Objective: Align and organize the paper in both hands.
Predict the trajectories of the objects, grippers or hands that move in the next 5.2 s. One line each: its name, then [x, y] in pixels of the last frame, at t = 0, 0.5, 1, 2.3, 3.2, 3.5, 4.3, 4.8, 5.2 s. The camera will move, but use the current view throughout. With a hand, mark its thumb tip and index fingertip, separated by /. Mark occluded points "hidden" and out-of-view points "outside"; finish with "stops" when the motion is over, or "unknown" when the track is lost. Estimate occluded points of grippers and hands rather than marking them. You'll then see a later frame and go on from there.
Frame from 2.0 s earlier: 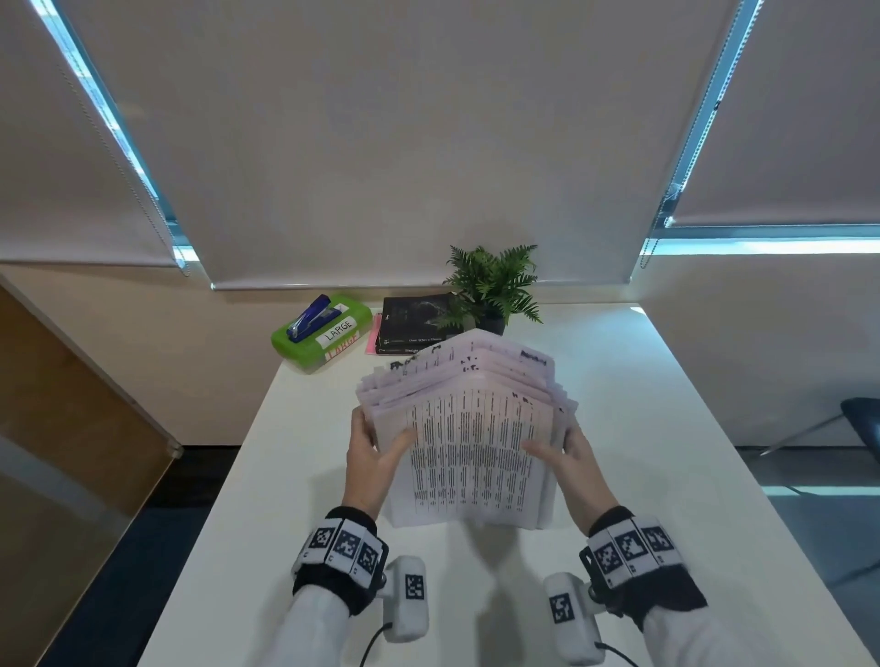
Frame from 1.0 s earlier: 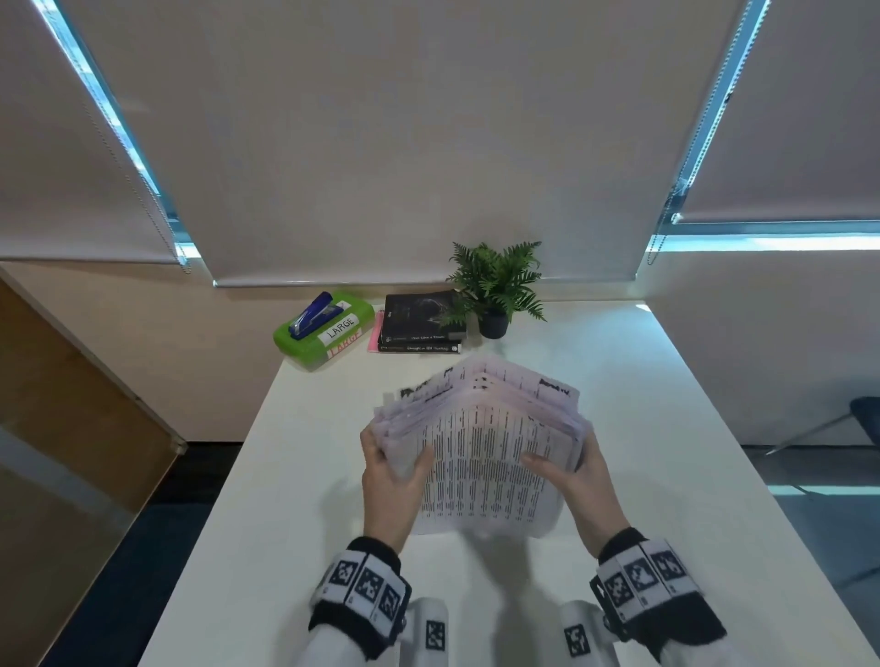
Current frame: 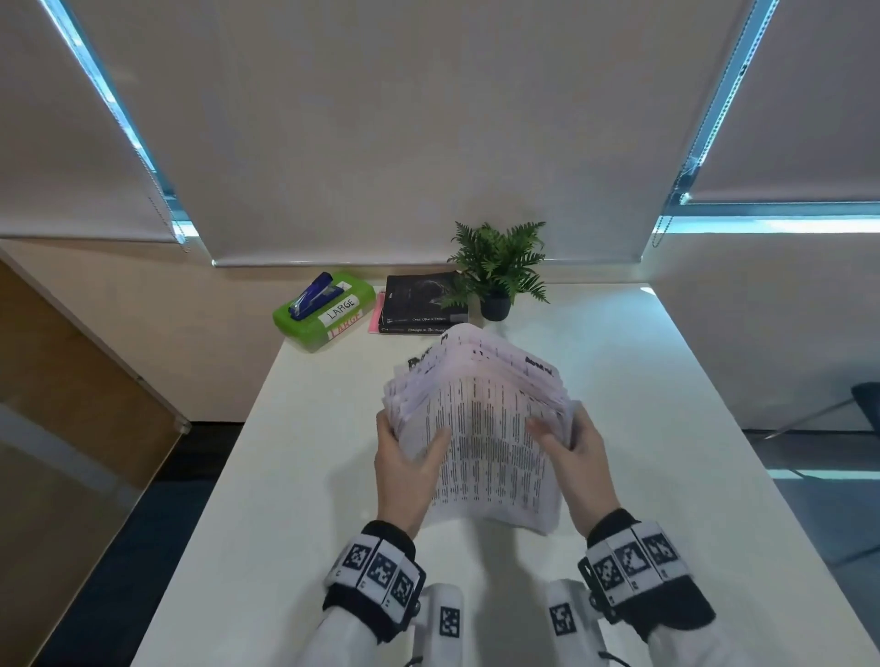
stack of printed white paper: [480, 433] [484, 435] [484, 436] [502, 442] [496, 432] [495, 431] [491, 424] [491, 427] [480, 431]
left hand: [450, 426]/[409, 398] [444, 418]/[413, 396] [436, 389]/[409, 374] [437, 425]/[425, 390] [448, 418]/[428, 399] [450, 433]/[421, 402] [448, 423]/[424, 396] [449, 431]/[435, 405] [433, 420]/[421, 407]
right hand: [524, 415]/[535, 400] [537, 400]/[539, 352] [537, 412]/[580, 346] [561, 386]/[556, 381] [530, 429]/[533, 413] [527, 438]/[548, 395] [555, 406]/[580, 352] [580, 383]/[561, 357] [552, 421]/[546, 401]

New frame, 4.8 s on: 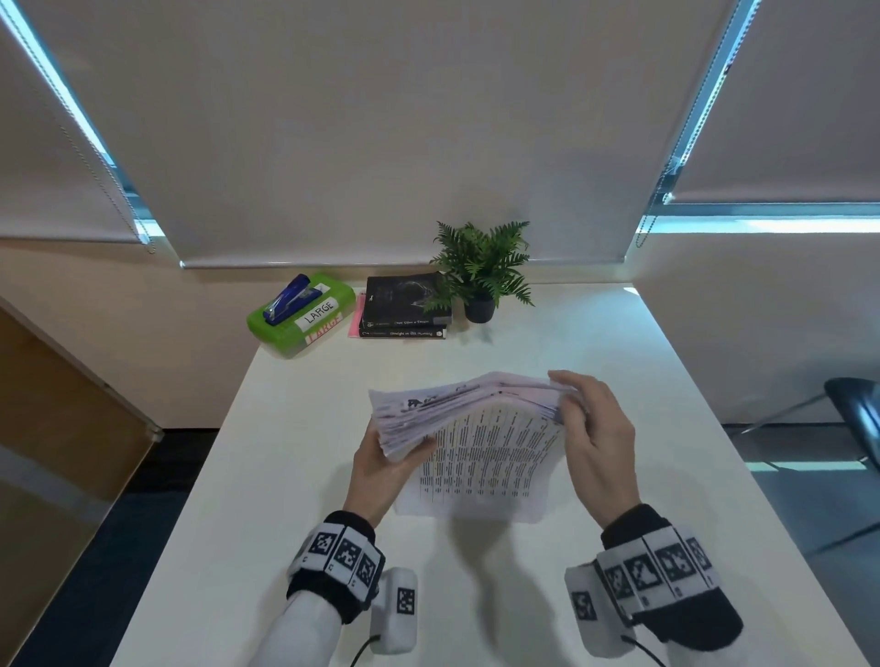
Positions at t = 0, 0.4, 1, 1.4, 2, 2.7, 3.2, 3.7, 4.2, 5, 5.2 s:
stack of printed white paper: [477, 443] [465, 447] [490, 456] [489, 489] [473, 469] [474, 466] [473, 466] [474, 465] [476, 468] [479, 470] [480, 459]
left hand: [433, 446]/[418, 418] [416, 435]/[404, 421] [457, 429]/[425, 425] [401, 467]/[397, 447] [390, 464]/[382, 447] [401, 446]/[365, 410] [390, 432]/[388, 432] [392, 435]/[389, 436] [405, 454]/[399, 455] [391, 450]/[381, 436] [384, 438]/[382, 430]
right hand: [570, 396]/[550, 369] [541, 435]/[535, 416] [545, 432]/[542, 430] [572, 480]/[564, 462] [542, 463]/[542, 448] [553, 450]/[570, 412] [560, 449]/[550, 435] [559, 449]/[561, 442] [554, 447]/[563, 440] [557, 446]/[563, 436] [564, 434]/[565, 428]

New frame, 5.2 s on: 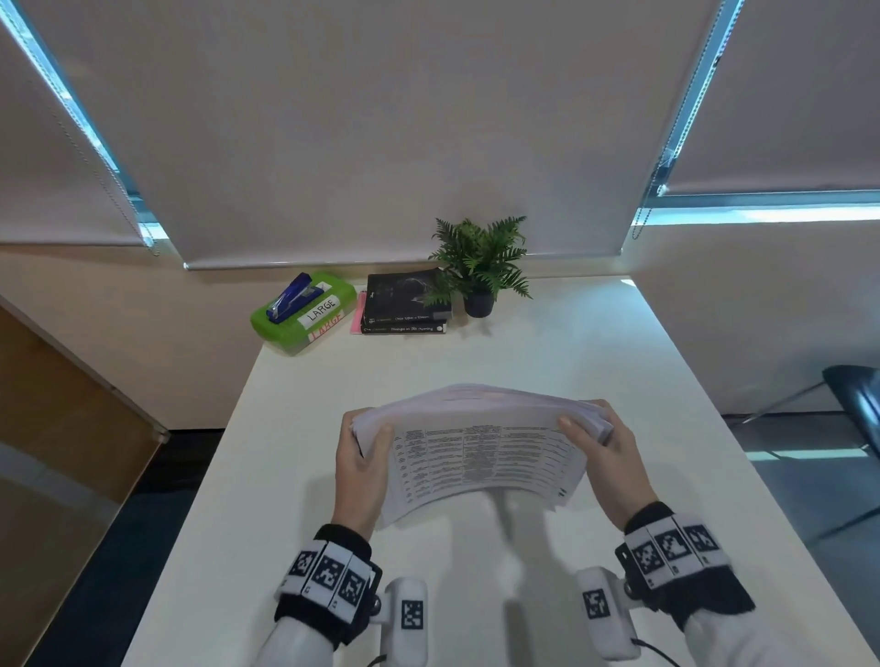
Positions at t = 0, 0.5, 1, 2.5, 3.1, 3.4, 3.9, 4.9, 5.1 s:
stack of printed white paper: [480, 444] [473, 457] [467, 460] [490, 448] [489, 495] [481, 507] [482, 446] [476, 443] [471, 441]
left hand: [388, 426]/[385, 418] [376, 410]/[374, 418] [366, 408]/[370, 416] [446, 413]/[436, 404] [446, 458]/[422, 447] [439, 472]/[426, 448] [454, 457]/[441, 436] [441, 440]/[432, 428] [436, 426]/[413, 405]
right hand: [561, 418]/[562, 414] [554, 442]/[553, 400] [561, 437]/[551, 399] [514, 437]/[508, 421] [538, 470]/[527, 459] [523, 480]/[510, 474] [506, 457]/[510, 423] [528, 410]/[569, 355] [531, 404]/[525, 359]

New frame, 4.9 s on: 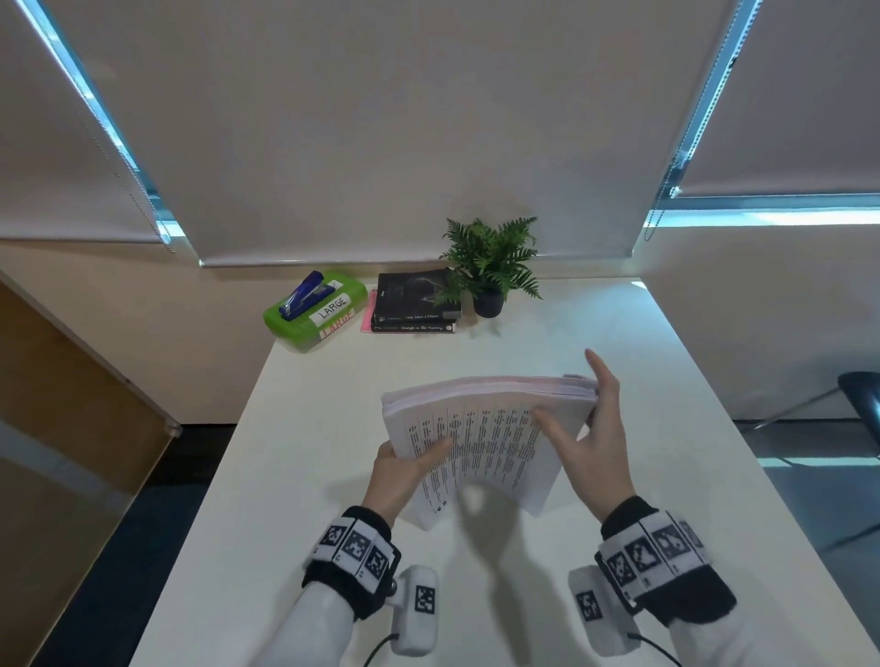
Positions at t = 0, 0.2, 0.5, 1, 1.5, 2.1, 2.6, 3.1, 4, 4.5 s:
stack of printed white paper: [485, 440] [480, 438] [480, 437] [480, 433] [480, 431] [490, 429] [479, 429] [482, 427] [500, 439] [499, 464]
left hand: [451, 437]/[441, 425] [446, 423]/[423, 402] [415, 379]/[411, 374] [404, 370]/[405, 388] [413, 377]/[405, 378] [442, 418]/[423, 404] [443, 427]/[431, 408] [445, 426]/[437, 409] [488, 412]/[475, 412] [437, 460]/[433, 441]
right hand: [537, 408]/[579, 354] [540, 402]/[535, 357] [542, 401]/[532, 363] [549, 396]/[538, 355] [542, 391]/[545, 388] [539, 394]/[549, 370] [544, 395]/[536, 360] [550, 406]/[533, 359] [535, 409]/[531, 408] [575, 458]/[561, 445]

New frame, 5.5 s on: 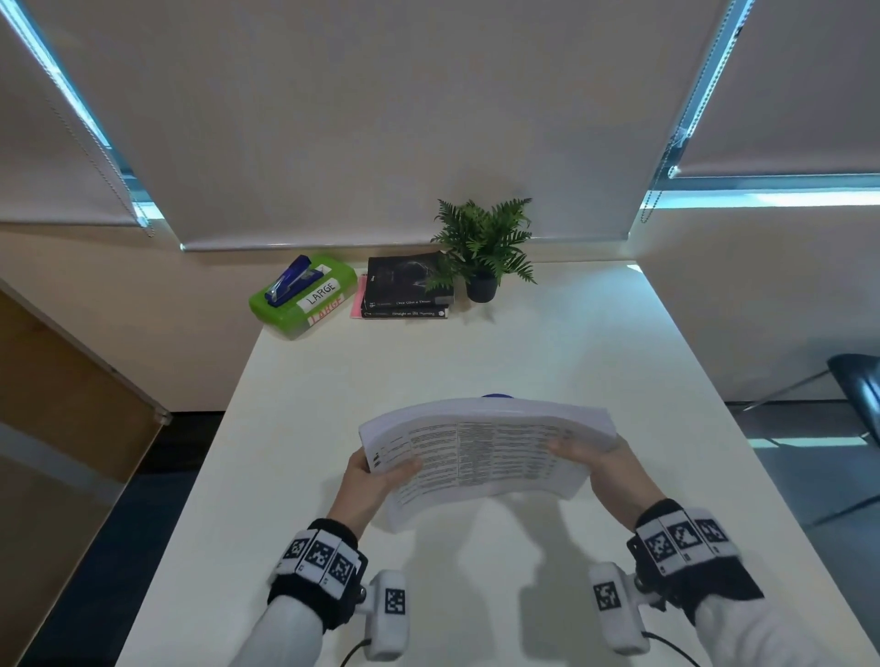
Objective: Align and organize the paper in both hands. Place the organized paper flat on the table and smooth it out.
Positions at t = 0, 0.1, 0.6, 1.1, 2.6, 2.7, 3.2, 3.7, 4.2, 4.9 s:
stack of printed white paper: [484, 450] [484, 454] [481, 454] [495, 454] [478, 434] [478, 434] [474, 477] stops
left hand: [421, 461]/[416, 443] [421, 462]/[416, 443] [418, 465]/[419, 450] [441, 455]/[440, 438] [445, 455]/[440, 436] [447, 461]/[439, 440] [449, 486]/[434, 474] [449, 477]/[429, 471] [417, 478]/[401, 455] [462, 421]/[459, 404]
right hand: [554, 451]/[544, 421] [555, 452]/[549, 419] [576, 420]/[577, 417] [495, 440]/[483, 404] [506, 449]/[504, 415] [506, 457]/[502, 426] [500, 481]/[512, 470] [509, 475]/[543, 458] [533, 472]/[540, 458] [469, 432]/[462, 409]

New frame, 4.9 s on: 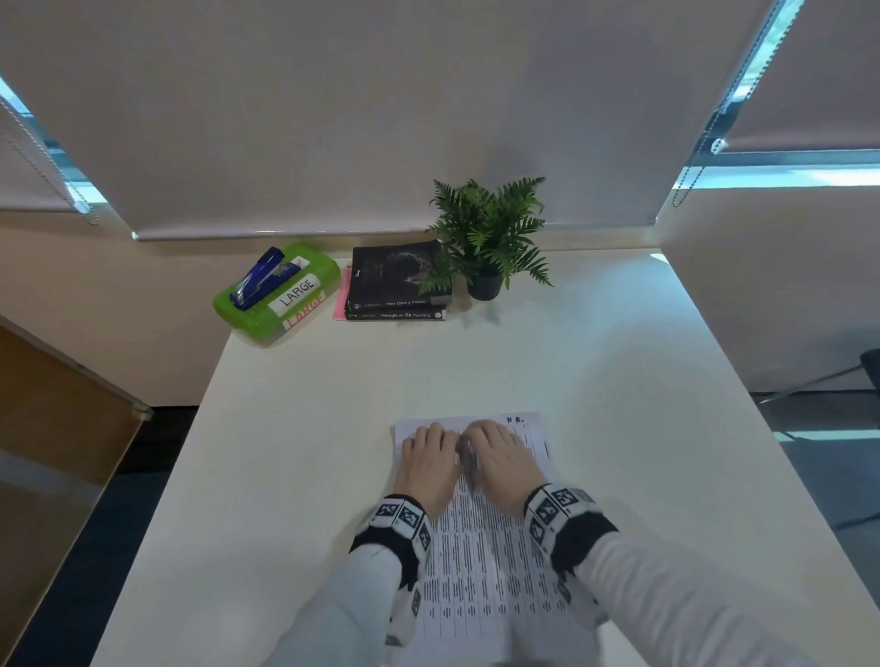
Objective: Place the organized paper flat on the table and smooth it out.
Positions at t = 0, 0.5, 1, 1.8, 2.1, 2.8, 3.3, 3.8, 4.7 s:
left hand: [463, 455]/[459, 432] [464, 464]/[436, 410] [464, 465]/[415, 407] [491, 551]/[450, 490] [475, 558]/[450, 486] [425, 587]/[413, 531] [492, 606]/[470, 533] [492, 631]/[460, 553] outside/[428, 574]
right hand: [471, 468]/[462, 439] [475, 474]/[498, 408] [477, 472]/[525, 407] [469, 476]/[508, 415] [463, 551]/[482, 528] [497, 563]/[512, 500] [471, 578]/[498, 516] [486, 656]/[503, 611] outside/[557, 603]

